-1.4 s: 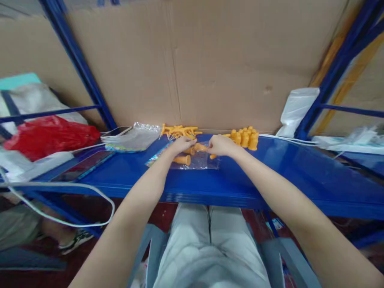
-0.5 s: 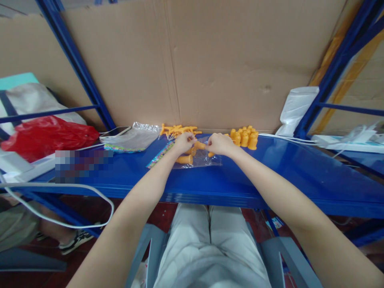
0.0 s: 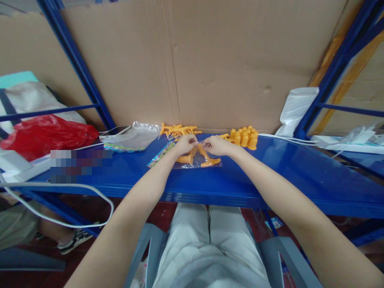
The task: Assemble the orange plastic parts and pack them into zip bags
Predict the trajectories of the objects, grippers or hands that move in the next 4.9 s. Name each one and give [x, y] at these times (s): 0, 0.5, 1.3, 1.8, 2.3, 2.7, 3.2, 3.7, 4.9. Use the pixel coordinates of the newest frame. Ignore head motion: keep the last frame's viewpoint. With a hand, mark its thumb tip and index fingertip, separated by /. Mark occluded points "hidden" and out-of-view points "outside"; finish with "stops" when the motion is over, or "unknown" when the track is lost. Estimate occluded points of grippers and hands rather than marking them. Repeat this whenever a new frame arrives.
orange plastic horn assembly: [206, 157] [205, 156] [201, 150] [203, 149] [202, 151] [200, 151] [191, 151] hidden [197, 151]
left hand: [197, 142]/[196, 144] [197, 141]/[196, 143] [199, 142]/[197, 143] [196, 140]/[196, 141] [197, 141]/[196, 142] [195, 139]/[196, 141] [186, 148]/[186, 150] [189, 146]/[189, 149] [192, 152]/[190, 155]
right hand: [208, 147]/[201, 150] [202, 158]/[209, 158] [203, 149]/[203, 152] [201, 154]/[198, 148] [203, 156]/[204, 154] [200, 157]/[201, 155] [196, 147]/[199, 153] unknown

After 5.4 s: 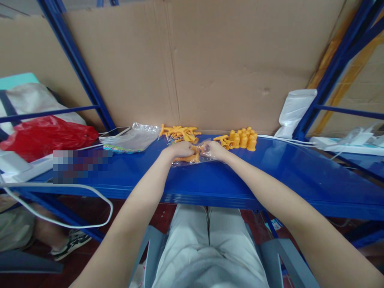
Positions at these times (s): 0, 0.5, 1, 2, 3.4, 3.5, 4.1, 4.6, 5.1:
orange plastic horn assembly: hidden hidden [228, 143] [224, 145] [227, 127] [227, 125] [235, 139] [232, 142] [227, 143]
right hand: [202, 153]/[205, 152] [199, 150]/[205, 146] [200, 152]/[204, 147] [224, 151]/[217, 149] [220, 129]/[221, 122] [221, 123]/[223, 118] [227, 129]/[234, 126] [225, 148]/[228, 145] [226, 151]/[227, 152]

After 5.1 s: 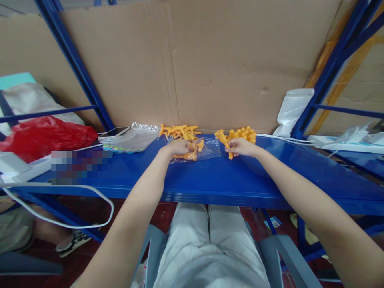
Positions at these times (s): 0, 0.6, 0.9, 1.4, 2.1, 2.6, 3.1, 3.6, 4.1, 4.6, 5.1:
orange plastic horn assembly: [226, 142] [220, 147] [218, 148] [216, 147] [210, 146] [209, 144] [202, 150] stops
left hand: [184, 152]/[187, 154] [185, 153]/[188, 152] [189, 153]/[191, 153] [190, 152]/[192, 152] [196, 143]/[197, 146] [196, 137]/[196, 140] [199, 137]/[198, 140] stops
right hand: [225, 150]/[227, 151] [226, 148]/[223, 148] [222, 148]/[219, 148] [220, 146]/[219, 148] [214, 144]/[215, 145] [212, 144]/[213, 145] [208, 147]/[201, 148] [205, 152]/[205, 150] [205, 152]/[200, 152] [227, 141]/[224, 141] unknown

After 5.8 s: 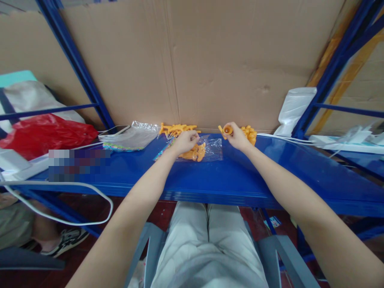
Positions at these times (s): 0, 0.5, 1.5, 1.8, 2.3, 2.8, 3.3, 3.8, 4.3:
orange plastic horn assembly: [227, 131] [231, 135] [219, 142] [214, 145] [208, 147] [203, 149] stops
right hand: [224, 133]/[221, 127] [224, 127]/[227, 125] [223, 139]/[217, 139] [218, 145]/[214, 146] [213, 148]/[210, 147] [208, 151]/[209, 150] [204, 153]/[198, 150] [209, 153]/[200, 148] [211, 152]/[203, 151]

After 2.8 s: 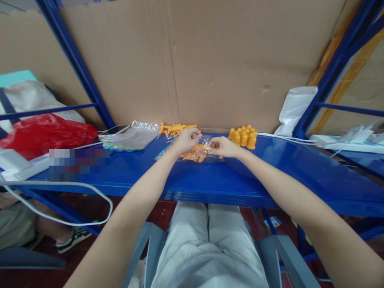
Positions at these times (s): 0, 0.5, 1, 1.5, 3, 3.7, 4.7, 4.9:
left hand: [201, 136]/[199, 139] [202, 137]/[202, 140] [203, 136]/[201, 140] [202, 137]/[201, 140] [197, 142]/[196, 146] [196, 142]/[197, 145] stops
right hand: [209, 151]/[209, 150] [204, 153]/[198, 149] [209, 152]/[200, 147] [211, 152]/[203, 151] [200, 159]/[194, 153] [193, 162]/[193, 153] [200, 156]/[199, 156] [203, 151]/[201, 157]

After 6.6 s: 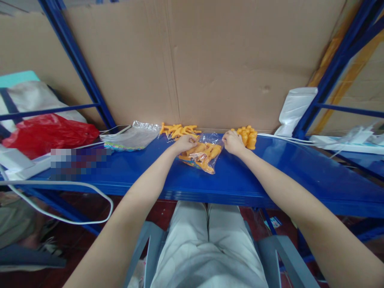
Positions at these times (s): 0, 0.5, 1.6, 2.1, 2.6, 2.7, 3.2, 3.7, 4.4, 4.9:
clear zip bag with colorful printed edge: [202, 154] [211, 156] [208, 156] stops
left hand: [197, 145]/[197, 144] [199, 145]/[196, 148] [196, 140]/[197, 139] [193, 140]/[193, 139] [192, 142]/[192, 140] [192, 144]/[193, 141] [193, 143]/[192, 142] [192, 144]/[192, 140] [190, 146]/[193, 139] [188, 144]/[192, 146]

